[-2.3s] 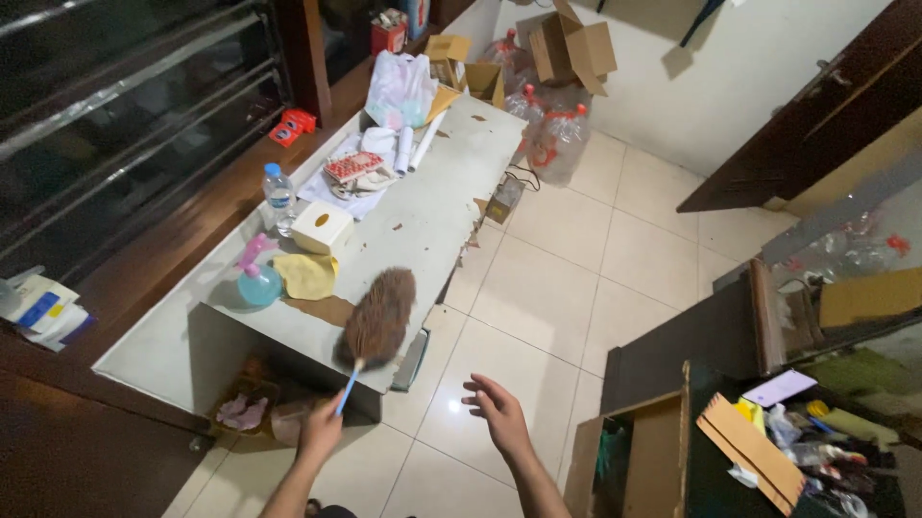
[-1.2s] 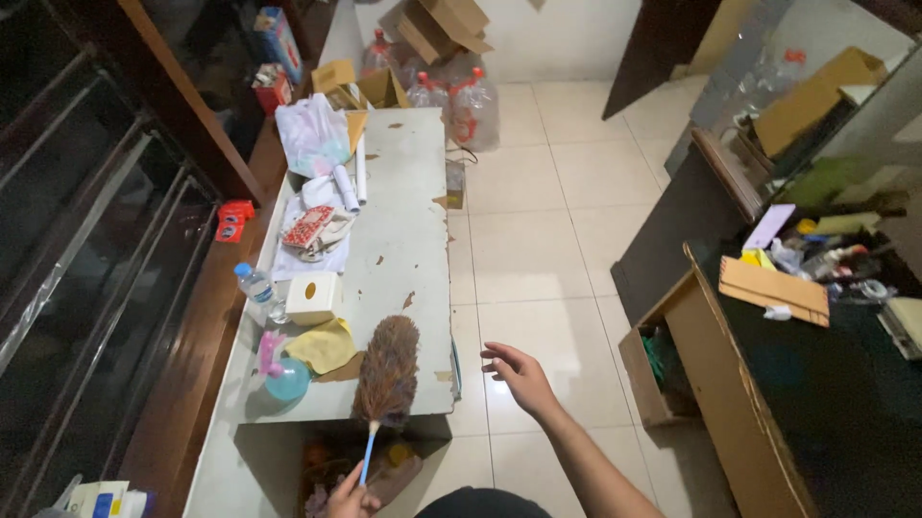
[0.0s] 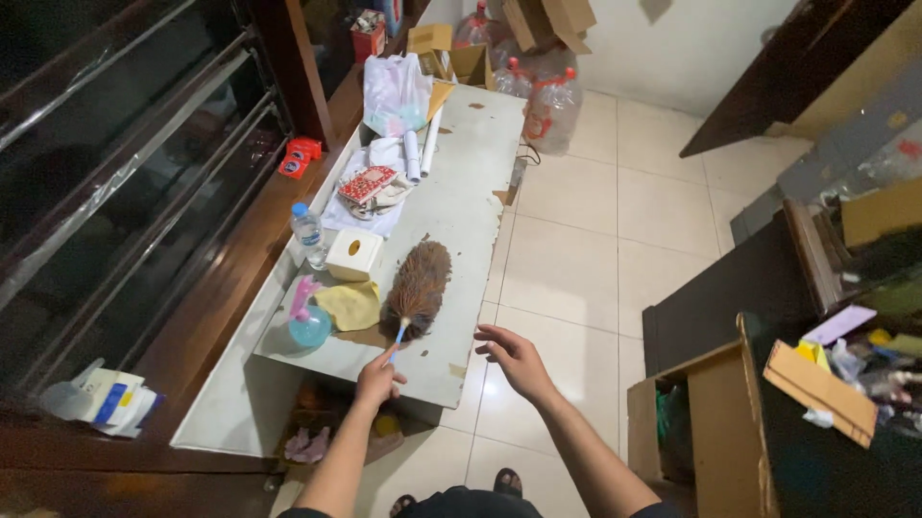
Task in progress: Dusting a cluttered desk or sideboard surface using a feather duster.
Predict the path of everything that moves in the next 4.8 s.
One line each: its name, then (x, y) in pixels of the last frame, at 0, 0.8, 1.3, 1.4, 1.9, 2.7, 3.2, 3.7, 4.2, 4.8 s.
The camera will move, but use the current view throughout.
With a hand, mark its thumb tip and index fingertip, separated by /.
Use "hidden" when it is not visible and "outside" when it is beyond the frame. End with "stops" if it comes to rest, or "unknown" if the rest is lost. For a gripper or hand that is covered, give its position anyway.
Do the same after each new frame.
brown feather duster with blue handle: (416, 295) (433, 300) (446, 329) (443, 346) (452, 297) (448, 266) (469, 270) (467, 262) (460, 255) (436, 240)
left hand: (390, 366)/(397, 344) (419, 382)/(418, 357) (441, 430)/(434, 405) (438, 455)/(431, 428) (435, 378)/(434, 355) (426, 334)/(428, 316) (430, 333)/(436, 314) (439, 329)/(439, 310) (451, 326)/(447, 308) (447, 307)/(440, 288)
right hand: (489, 344)/(479, 327) (553, 328)/(539, 315) (575, 325)/(560, 313) (573, 323)/(558, 311) (579, 318)/(566, 305) (562, 312)/(553, 297) (559, 312)/(552, 297) (570, 265)/(563, 241) (602, 247)/(588, 232) (612, 236)/(599, 220)

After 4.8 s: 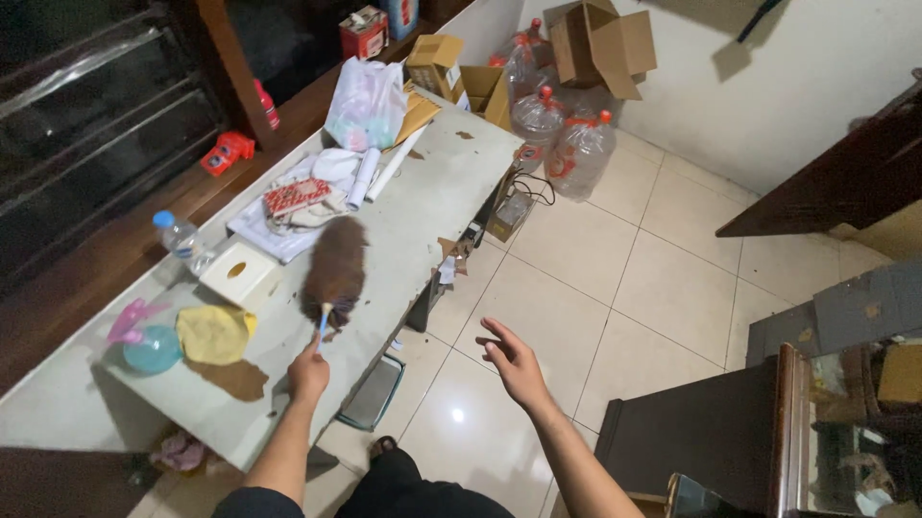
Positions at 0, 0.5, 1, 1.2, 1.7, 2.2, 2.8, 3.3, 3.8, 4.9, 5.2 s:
brown feather duster with blue handle: (334, 276) (370, 238) (405, 234) (384, 222) (414, 220) (445, 197) (444, 164) (486, 147) (473, 150) (406, 236) (386, 255)
left hand: (318, 355)/(321, 331) (342, 308)/(345, 287) (357, 291)/(364, 273) (350, 285)/(357, 265) (369, 277)/(376, 259) (408, 249)/(415, 236) (431, 222)/(432, 205) (463, 192)/(465, 177) (448, 202)/(451, 185) (357, 301)/(362, 281) (342, 326)/(346, 304)
right hand: (489, 347)/(486, 320) (480, 295)/(478, 274) (466, 271)/(467, 250) (463, 260)/(464, 238) (470, 240)/(468, 222) (518, 213)/(513, 200) (547, 194)/(541, 182) (572, 190)/(565, 181) (569, 186)/(564, 174) (489, 223)/(484, 208) (466, 248)/(461, 232)

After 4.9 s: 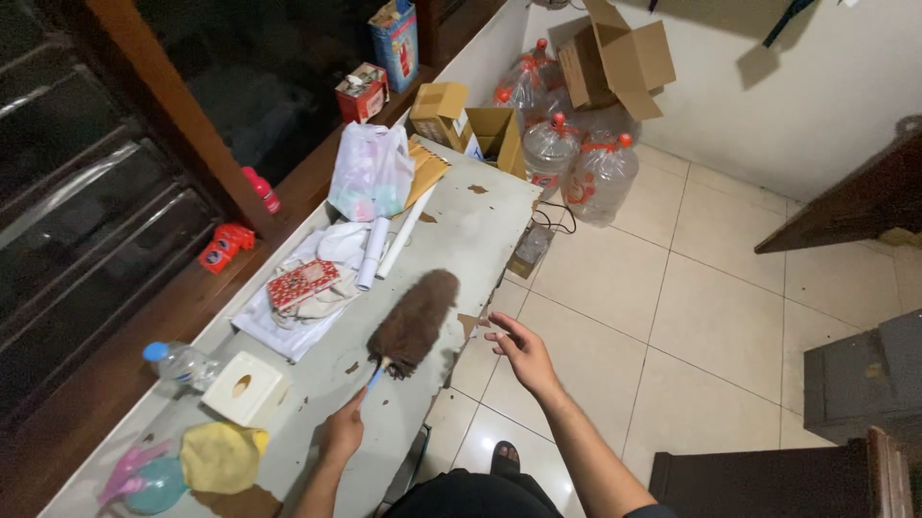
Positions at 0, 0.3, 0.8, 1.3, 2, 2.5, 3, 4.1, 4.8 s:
brown feather duster with blue handle: (411, 327) (390, 351) (369, 378) (364, 414) (299, 444) (298, 460) (308, 476) outside outside
left hand: (360, 409)/(365, 384) (345, 440)/(349, 413) (313, 476)/(319, 448) (323, 517)/(328, 489) outside outside outside outside outside
right hand: (499, 335)/(493, 314) (475, 366)/(468, 344) (490, 410)/(482, 386) (524, 497)/(513, 467) outside/(432, 493) outside outside outside outside

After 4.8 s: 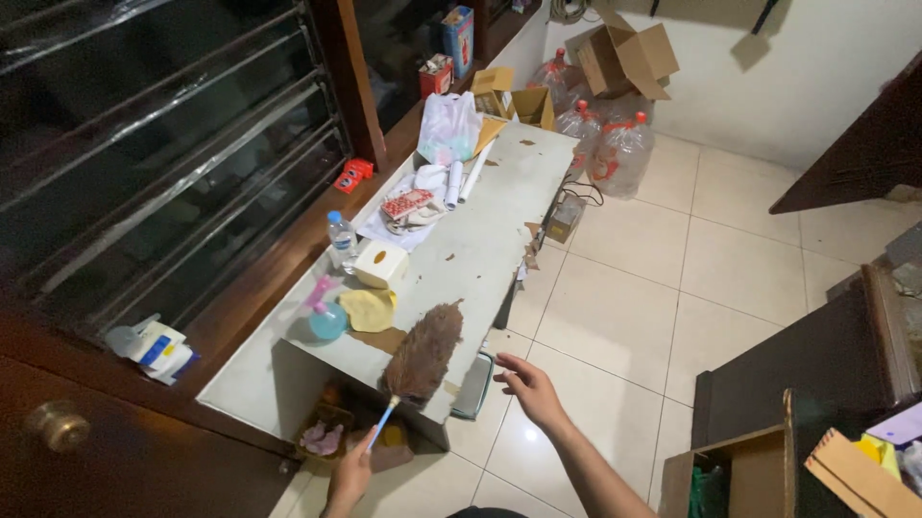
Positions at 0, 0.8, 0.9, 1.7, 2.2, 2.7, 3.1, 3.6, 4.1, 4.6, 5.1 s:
brown feather duster with blue handle: (419, 361) (392, 360) (382, 363) (377, 386) (358, 396) (362, 388) (363, 381) (363, 376) (377, 378) (383, 383) (400, 401)
left hand: (368, 451)/(374, 429) (345, 435)/(353, 414) (325, 442)/(332, 419) (330, 481)/(335, 457) (313, 489)/(318, 463) (302, 471)/(313, 447) (296, 451)/(309, 428) (305, 450)/(317, 428) (352, 480)/(356, 459) (380, 480)/(394, 476) (314, 446)/(331, 438)
right hand: (506, 372)/(497, 354) (453, 407)/(450, 386) (455, 408)/(453, 386) (500, 467)/(493, 441) (490, 490)/(484, 463) (395, 483)/(394, 456) (383, 496)/(389, 466) (387, 471)/(401, 435) (425, 485)/(426, 458) (392, 492)/(400, 478) (440, 513)/(436, 510)

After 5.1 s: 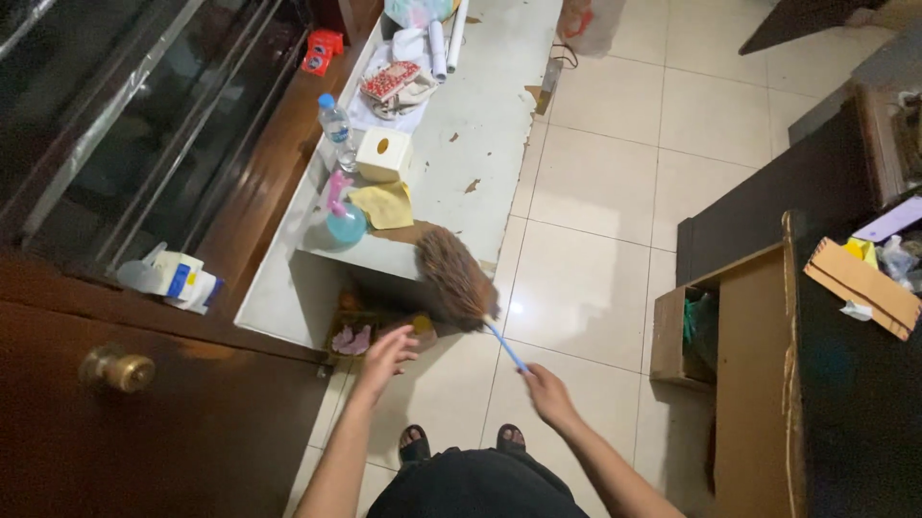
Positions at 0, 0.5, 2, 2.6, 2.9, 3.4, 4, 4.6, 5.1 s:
brown feather duster with blue handle: (461, 286) (454, 256) (462, 238) (470, 279) (457, 236) (475, 273) (475, 299) (429, 248) (467, 266)
left hand: (402, 338)/(411, 329) (349, 318)/(362, 309) (393, 307)/(406, 298) (375, 311)/(388, 303) (383, 318)/(395, 308) (377, 324)/(390, 315) (365, 323)/(377, 314) (354, 325)/(366, 315) (355, 324)/(366, 314)
right hand: (525, 371)/(518, 370) (489, 351)/(489, 346) (497, 326)/(492, 303) (505, 383)/(499, 357) (490, 320)/(485, 303) (507, 378)/(503, 349) (506, 410)/(506, 386) (485, 335)/(476, 314) (504, 367)/(499, 341)

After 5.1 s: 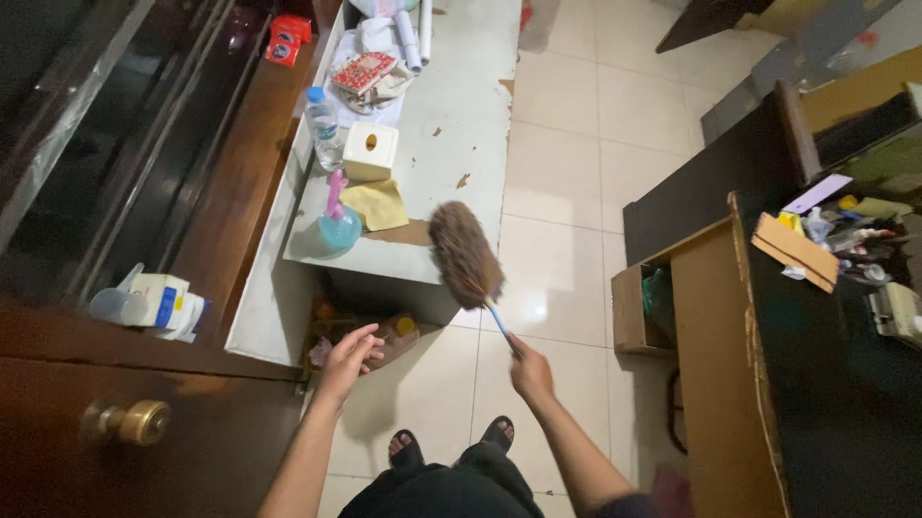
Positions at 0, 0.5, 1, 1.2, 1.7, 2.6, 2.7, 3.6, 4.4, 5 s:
brown feather duster with blue handle: (468, 263) (483, 293) (454, 233) (472, 261) (461, 246) (462, 223) (464, 225) (470, 256) (469, 232) (451, 213)
left hand: (370, 337)/(377, 325) (371, 330)/(378, 318) (381, 324)/(389, 312) (381, 326)/(388, 314) (392, 333)/(398, 321) (421, 330)/(421, 318) (433, 326)/(432, 315) (449, 308)/(448, 298) (436, 258)/(443, 253) (430, 260)/(438, 256)
right hand: (519, 358)/(510, 333) (535, 392)/(528, 368) (497, 311)/(489, 292) (521, 359)/(512, 334) (504, 326)/(497, 308) (505, 288)/(502, 272) (512, 295)/(506, 277) (540, 323)/(525, 312) (513, 314)/(509, 298) (488, 295)/(480, 276)

